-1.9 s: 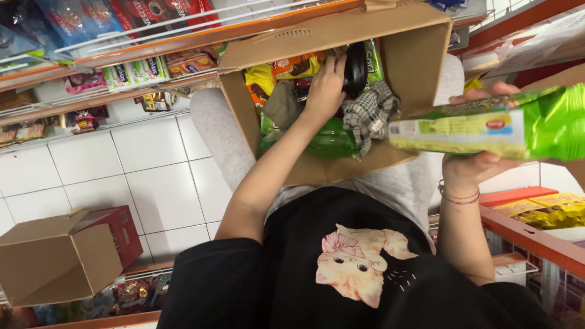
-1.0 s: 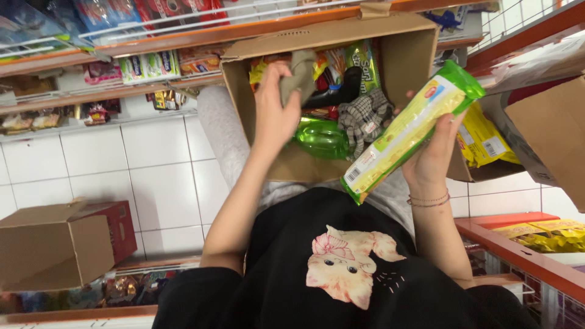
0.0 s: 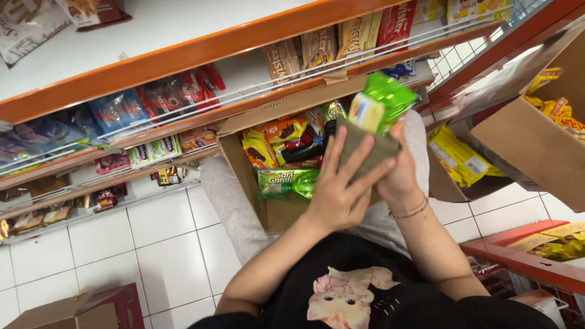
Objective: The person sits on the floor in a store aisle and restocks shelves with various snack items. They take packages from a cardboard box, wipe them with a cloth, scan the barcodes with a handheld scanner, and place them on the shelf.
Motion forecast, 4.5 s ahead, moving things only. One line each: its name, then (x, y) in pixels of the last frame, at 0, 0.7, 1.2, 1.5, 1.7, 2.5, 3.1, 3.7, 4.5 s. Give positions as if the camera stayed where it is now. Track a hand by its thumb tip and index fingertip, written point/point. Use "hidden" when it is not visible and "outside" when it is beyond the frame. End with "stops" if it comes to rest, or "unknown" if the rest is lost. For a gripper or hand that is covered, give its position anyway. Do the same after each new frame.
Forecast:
green Sari Gandum biscuit pack: (373, 130) (402, 119) (373, 139) (356, 188) (383, 189) (425, 167) (388, 163) (404, 127) (400, 117)
olive green cloth: (367, 154) (343, 201) (370, 170) (336, 108) (312, 146) (278, 168) stops
grey checkered cloth: (343, 159) (343, 159) (343, 159) (343, 159) (343, 159) (352, 168) (377, 197) (364, 195) (351, 185)
left hand: (367, 184)/(390, 165) (370, 216)/(347, 189) (380, 206)/(397, 172) (340, 135)/(339, 95) (292, 143)/(306, 123) (352, 176)/(320, 161) (398, 248)/(413, 200) (372, 240)/(384, 196) (378, 211)/(386, 194)
right hand: (402, 123)/(372, 108) (440, 94)/(413, 78) (394, 147)/(383, 122) (374, 182)/(359, 157) (402, 182)/(382, 158) (440, 171)/(442, 150) (412, 177)/(388, 166) (421, 137)/(414, 112) (422, 134)/(399, 114)

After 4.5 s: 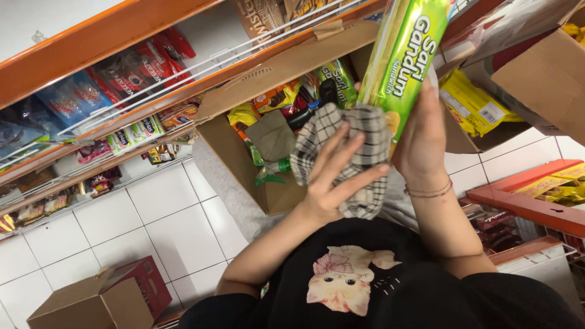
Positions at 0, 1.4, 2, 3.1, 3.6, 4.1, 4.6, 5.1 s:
green Sari Gandum biscuit pack: (402, 69) (428, 137) (410, 118) (437, 89) (420, 63) (410, 74) outside outside
black handheld barcode scanner: (324, 95) (324, 95) (324, 95) (430, 152) (425, 87) (406, 35) outside hidden
grey checkered cloth: (346, 157) (353, 133) (355, 154) stops
left hand: (377, 182)/(385, 164) (375, 143)/(365, 113) (303, 114)/(303, 99) (371, 180)/(378, 154) (392, 146)/(397, 116) (373, 119)/(389, 45) outside outside
right hand: (429, 89)/(401, 64) (461, 134)/(417, 121) (426, 135)/(411, 105) (441, 106)/(452, 71) (430, 122)/(440, 98) (458, 152)/(470, 101) outside outside

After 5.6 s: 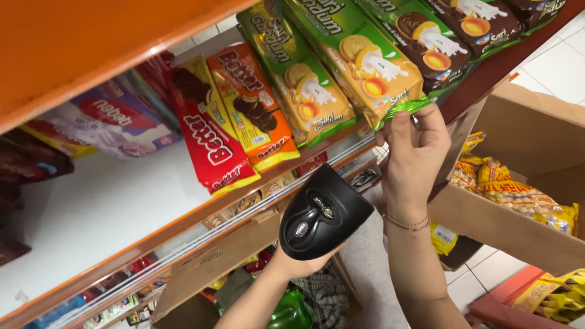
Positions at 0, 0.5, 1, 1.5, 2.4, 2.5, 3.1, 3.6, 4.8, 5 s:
green Sari Gandum biscuit pack: (286, 248) (286, 248) (284, 241) (285, 224) (330, 305) (326, 328) (316, 290) (321, 280) (349, 286) (365, 267)
black handheld barcode scanner: (322, 215) (283, 305) (248, 291) (249, 290) (238, 314) (238, 310) outside outside outside outside
left hand: (346, 241)/(341, 218) (285, 323)/(279, 303) (261, 307)/(253, 297) (262, 307)/(253, 296) outside/(249, 309) outside/(255, 313) outside outside/(242, 328) outside outside
right hand: (403, 110)/(399, 108) (349, 216)/(350, 217) (292, 257)/(294, 232) (287, 240)/(295, 216) (330, 303)/(335, 277) (337, 328)/(343, 290) (369, 321)/(352, 276) outside/(367, 269) (375, 291)/(384, 246) (384, 258)/(394, 220)

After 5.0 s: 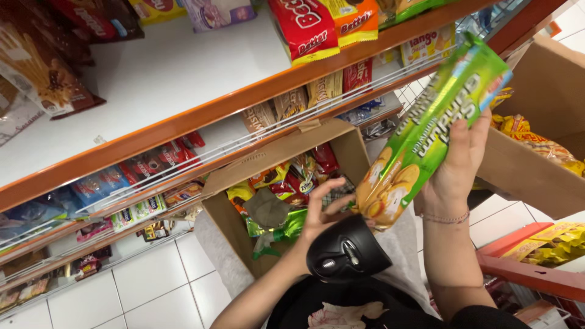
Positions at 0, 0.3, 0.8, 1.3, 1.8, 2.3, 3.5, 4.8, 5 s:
green Sari Gandum biscuit pack: (431, 133) (395, 54) outside outside outside hidden hidden hidden hidden
black handheld barcode scanner: (347, 249) (388, 191) (425, 9) outside outside (301, 74) (195, 224) (262, 202) (262, 202)
olive green cloth: (266, 208) (266, 208) (266, 208) (266, 208) (266, 208) (266, 208) (266, 208) (246, 193) (247, 195)
orange and yellow Better biscuit pack: (265, 179) (265, 179) hidden hidden hidden hidden (263, 175) (374, 222) (360, 221)
left hand: (362, 243)/(366, 225) (380, 203)/(386, 175) (395, 101)/(397, 50) (408, 45)/outside (403, 45)/outside (309, 188)/(298, 160) (259, 213)/(256, 207) (261, 184)/(256, 179) (264, 185)/(265, 186)
right hand: (456, 121)/(466, 97) (400, 127)/(420, 45) (424, 14)/outside outside outside (385, 88)/(403, 64) (292, 178)/(293, 170) (369, 193)/(343, 186) (365, 190)/(333, 187)

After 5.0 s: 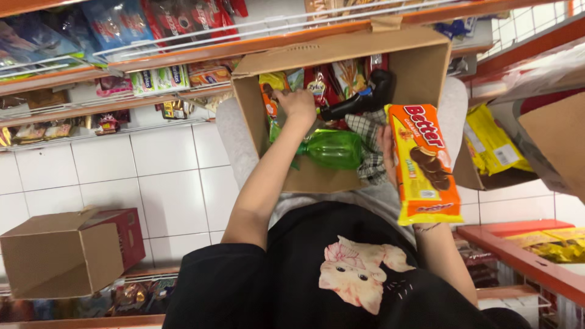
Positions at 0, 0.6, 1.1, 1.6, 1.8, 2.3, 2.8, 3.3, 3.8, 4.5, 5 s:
olive green cloth: (285, 106) (383, 157) (367, 113) (383, 153) (329, 148) (379, 94) (337, 105) (389, 74) (343, 137) (334, 97) (334, 97)
orange and yellow Better biscuit pack: (423, 163) (398, 118) (380, 129) (415, 102) (432, 100) (405, 103) (412, 118) (398, 129) (479, 105) (480, 155) (482, 153)
left hand: (303, 102)/(303, 103) (364, 184)/(381, 149) (355, 132)/(366, 92) (367, 189)/(383, 173) (330, 166)/(342, 148) (382, 144)/(391, 104) (319, 120)/(329, 79) (385, 132)/(398, 98) (326, 143)/(342, 135) (378, 186)/(387, 135) (384, 143)/(371, 117)
right hand: (431, 133)/(394, 119) (424, 103)/(389, 95) (401, 114)/(385, 101) (443, 98)/(415, 81) (474, 96)/(426, 77) (414, 103)/(394, 97) (423, 102)/(410, 77) (400, 135)/(393, 101) (526, 120)/(472, 83) (491, 166)/(497, 141) (495, 161)/(495, 136)

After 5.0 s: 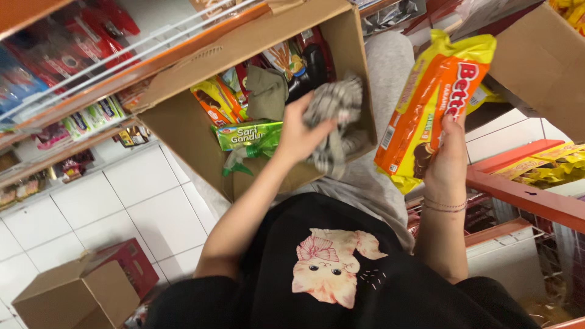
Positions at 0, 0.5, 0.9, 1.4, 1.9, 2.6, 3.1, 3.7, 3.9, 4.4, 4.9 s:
grey checkered cloth: (334, 121) (313, 121) (320, 171) (267, 135) (296, 162) (284, 169) (291, 169) (249, 131) (231, 134) (315, 171) (258, 133)
orange and yellow Better biscuit pack: (435, 110) (355, 143) (357, 89) (346, 118) (382, 78) (410, 87) (375, 79) (336, 116) (325, 113) (385, 63) (423, 85)
left hand: (338, 125)/(320, 101) (357, 141)/(336, 78) (353, 184)/(358, 154) (314, 124)/(283, 63) (308, 200)/(334, 143) (344, 202)/(328, 143) (354, 197)/(350, 137) (301, 102)/(268, 68) (297, 112)/(258, 79) (343, 187)/(344, 161) (282, 140)/(266, 105)
right hand: (448, 116)/(446, 87) (338, 156)/(342, 111) (384, 102)/(351, 86) (356, 111)/(346, 90) (418, 72)/(391, 41) (423, 105)/(387, 50) (392, 120)/(382, 94) (356, 112)/(329, 106) (339, 118)/(326, 102) (401, 80)/(384, 58) (470, 97)/(411, 69)

